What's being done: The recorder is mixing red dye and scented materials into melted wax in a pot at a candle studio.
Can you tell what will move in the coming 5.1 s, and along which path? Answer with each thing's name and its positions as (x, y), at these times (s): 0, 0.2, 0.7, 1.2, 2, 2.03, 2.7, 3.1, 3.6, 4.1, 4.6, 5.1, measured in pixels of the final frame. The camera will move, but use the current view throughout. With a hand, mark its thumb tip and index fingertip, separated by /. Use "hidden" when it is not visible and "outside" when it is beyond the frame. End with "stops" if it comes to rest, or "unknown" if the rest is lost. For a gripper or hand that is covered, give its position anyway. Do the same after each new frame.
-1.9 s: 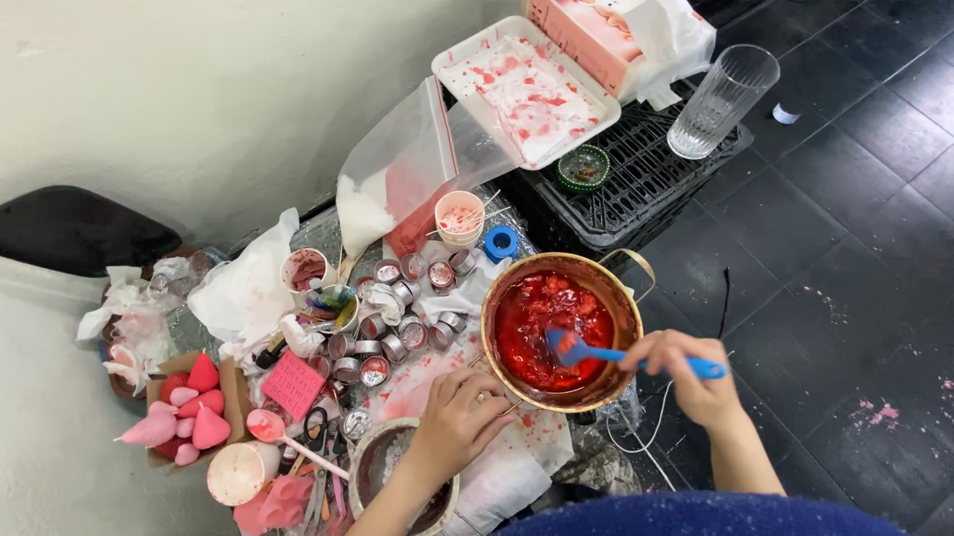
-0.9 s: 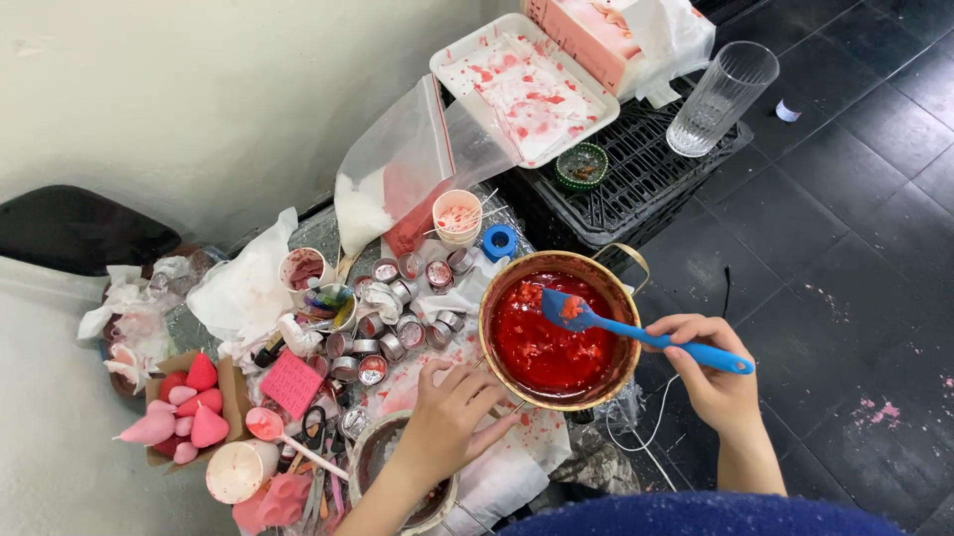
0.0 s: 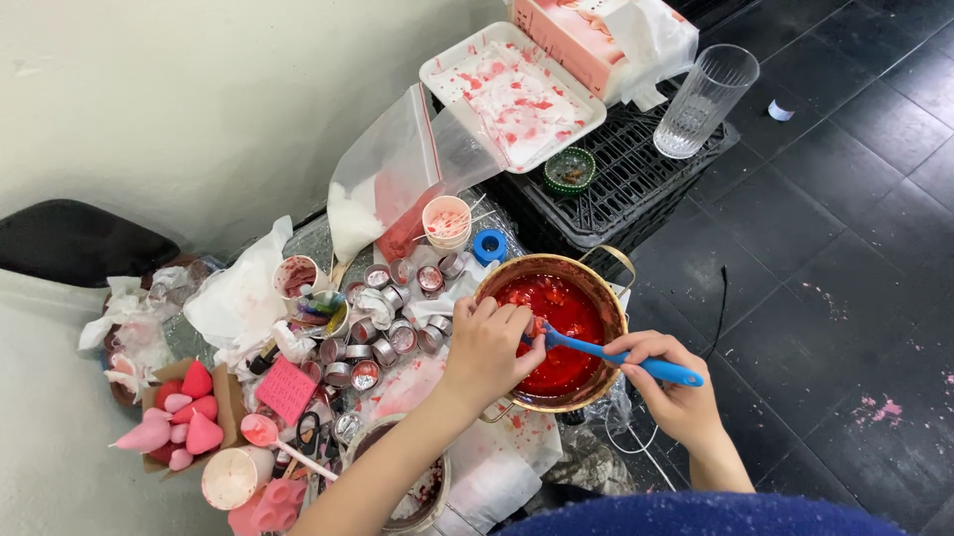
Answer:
blue silicone spatula: (608, 353) (608, 352) (618, 339) (622, 328) (600, 339) (607, 343) (609, 344) (633, 334) (604, 289) (553, 282) (527, 333) (587, 299)
left hand: (541, 337)/(528, 329) (536, 330)/(525, 325) (513, 342)/(512, 334) (493, 432)/(485, 414) (502, 428)/(491, 417) (502, 427)/(491, 417) (497, 425)/(488, 419) (496, 424)/(489, 420) (511, 425)/(485, 436) stops
right hand: (626, 365)/(629, 361) (625, 365)/(627, 360) (637, 351)/(639, 331) (654, 337)/(642, 327) (638, 333)/(623, 354) (650, 329)/(633, 351) (653, 323)/(638, 349) (661, 323)/(659, 336) (607, 296)/(615, 291) (568, 290)/(570, 295) (556, 354)/(554, 354) (592, 300)/(587, 297)

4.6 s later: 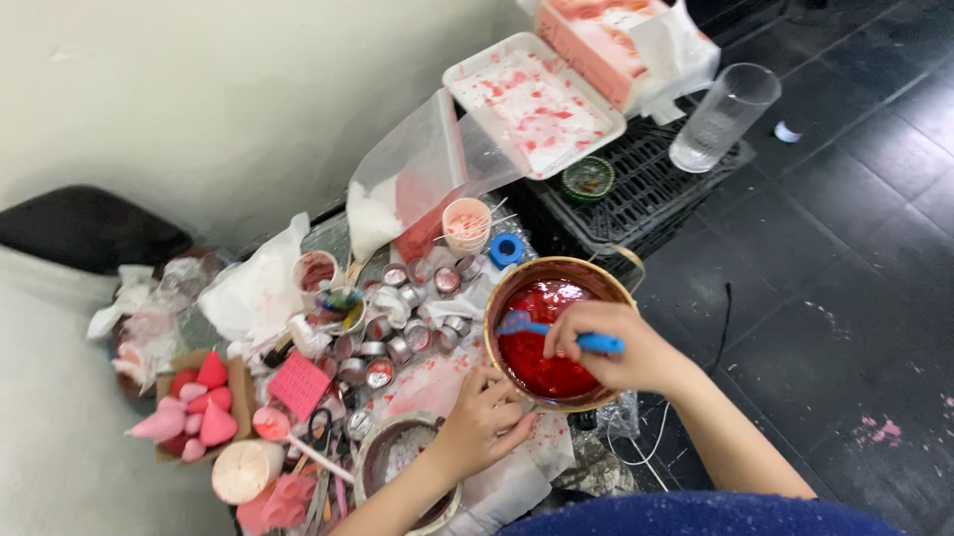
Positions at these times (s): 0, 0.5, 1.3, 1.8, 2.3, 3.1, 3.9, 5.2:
blue silicone spatula: (555, 332) (614, 300) (568, 314) (598, 295) (574, 299) (588, 292) (571, 356) (650, 305)
right hand: (583, 354)/(582, 353) (620, 302)/(614, 299) (568, 328)/(567, 324) (606, 289)/(595, 284) (583, 293)/(569, 292) (602, 285)/(587, 288) (576, 354)/(585, 371) (651, 315)/(642, 304)

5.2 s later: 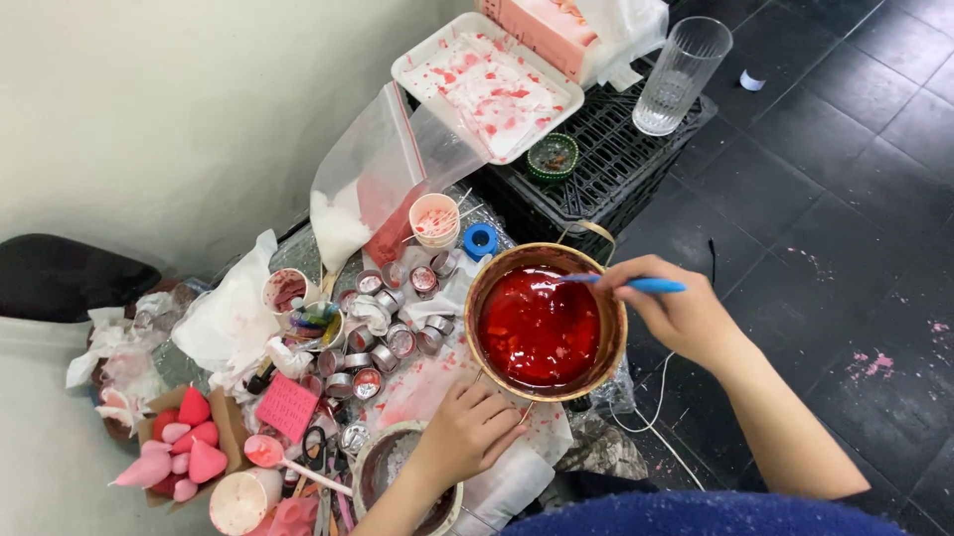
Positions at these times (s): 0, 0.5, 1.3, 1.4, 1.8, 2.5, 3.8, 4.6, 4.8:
blue silicone spatula: (616, 281) (607, 286) (641, 307) (644, 293) (612, 281) (589, 271) (577, 313) (594, 341) (635, 328)
left hand: (522, 430)/(512, 422) (528, 432)/(514, 427) (529, 431)/(516, 430) (528, 431)/(515, 430) (529, 428)/(508, 437) (523, 429)/(501, 438) (519, 435)/(501, 432) (507, 425)/(494, 414) (506, 425)/(493, 416)
right hand: (619, 291)/(608, 282) (606, 300)/(604, 290) (646, 308)/(656, 291) (648, 295)/(658, 280) (610, 283)/(622, 270) (595, 276)/(600, 265) (593, 325)/(589, 319) (615, 333)/(612, 348) (662, 303)/(645, 330)

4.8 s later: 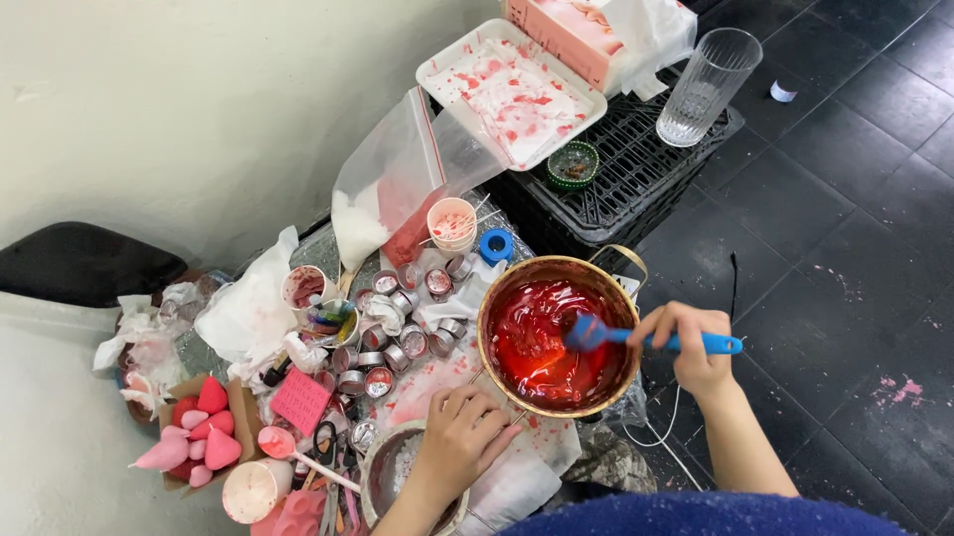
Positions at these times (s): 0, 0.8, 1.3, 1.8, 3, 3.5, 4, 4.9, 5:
blue silicone spatula: (650, 339) (618, 316) (609, 315) (614, 307) stops
metal strainer and bowl with white wax bits: (411, 476) (411, 476) (411, 476) (411, 476) (422, 462) (339, 437) (308, 398) (261, 308) (267, 313)
white paper towel sheet: (505, 481) (505, 481) (505, 481) (505, 481) (505, 481) (505, 481) (398, 437) (453, 429) (453, 430)
left hand: (516, 430)/(503, 421) (518, 432)/(503, 419) (512, 429)/(497, 416) (442, 444)/(430, 432) (399, 498)/(365, 475) (304, 477)/(283, 449) (270, 440)/(257, 418) (218, 323)/(206, 303) (224, 324)/(212, 302)
right hand: (679, 316)/(661, 343) (643, 314)/(645, 286) (632, 319)/(662, 287) (555, 361)/(504, 341) (521, 358)/(515, 352) (509, 359)/(495, 331) (406, 460)/(382, 436) (365, 449)/(361, 435) (367, 449)/(366, 439)

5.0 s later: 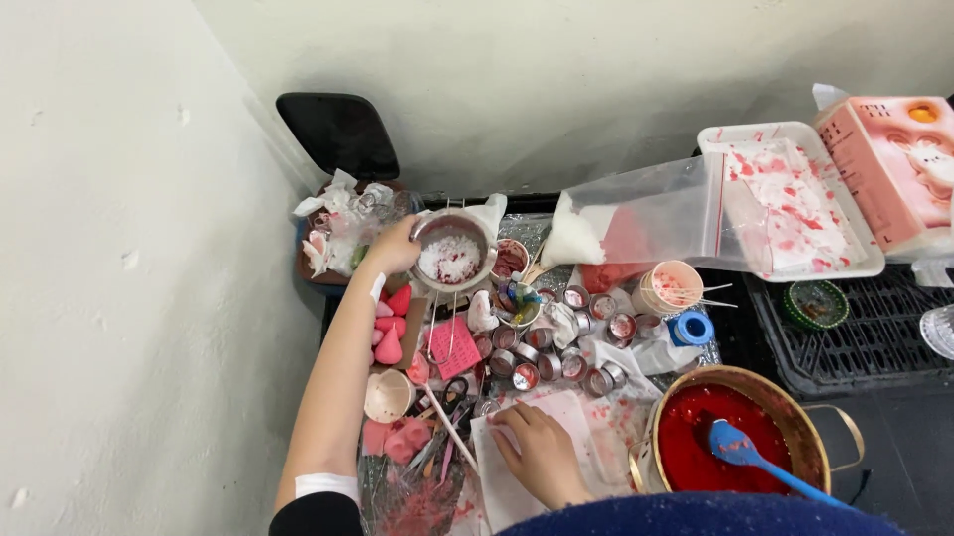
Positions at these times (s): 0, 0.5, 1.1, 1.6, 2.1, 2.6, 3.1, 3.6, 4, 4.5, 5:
blue silicone spatula: (790, 478) (790, 478) (790, 478) (790, 478) (790, 478) (824, 501) outside outside (853, 514) (884, 532) (855, 532)
white paper towel sheet: (531, 456) (535, 448) (559, 457) (543, 463) (569, 480) stops
left hand: (418, 238)/(419, 214) (429, 255)/(406, 217) (498, 386)/(505, 375) (505, 437)/(505, 403) (657, 506)/(657, 468) (673, 527)/(673, 499) (668, 519)/(665, 497) (670, 511)/(686, 503) (670, 515)/(679, 477) (676, 518)/(676, 490) (678, 517)/(687, 496)
right hand: (495, 434)/(497, 425) (481, 414)/(482, 372) (514, 436)/(524, 392) (517, 439)/(520, 387) (765, 450)/(780, 412) outside/(911, 535) outside outside outside outside outside

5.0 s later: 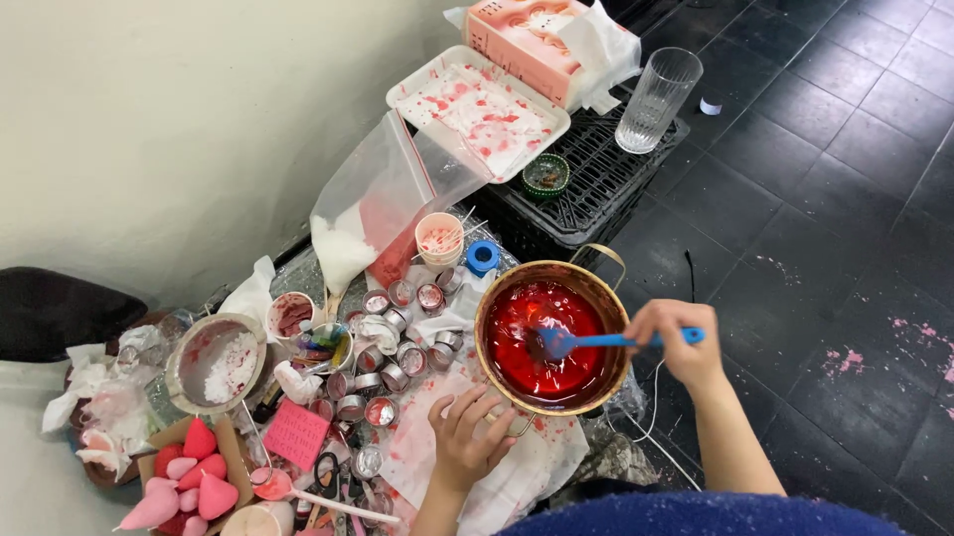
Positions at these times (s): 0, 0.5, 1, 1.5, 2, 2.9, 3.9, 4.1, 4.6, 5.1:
blue silicone spatula: (620, 339) (627, 309) (624, 287) (608, 267) (588, 264) (527, 291) (640, 293) (618, 295) (642, 306) (662, 298)
left hand: (516, 433)/(511, 413) (520, 433)/(507, 427) (522, 407)/(510, 424) (519, 415)/(508, 435) (520, 420)/(506, 440) (524, 422)/(507, 441) (536, 429)/(524, 431) (538, 428)/(530, 417) (543, 430)/(542, 424) (535, 428)/(545, 421)
right hand: (656, 309)/(645, 336) (641, 310)/(646, 304) (634, 293)/(648, 278) (622, 266)/(632, 253) (602, 257)/(603, 248) (540, 295)/(539, 294) (657, 305)/(652, 288) (637, 311)/(622, 293) (658, 318)/(651, 303) (679, 309)/(679, 293)

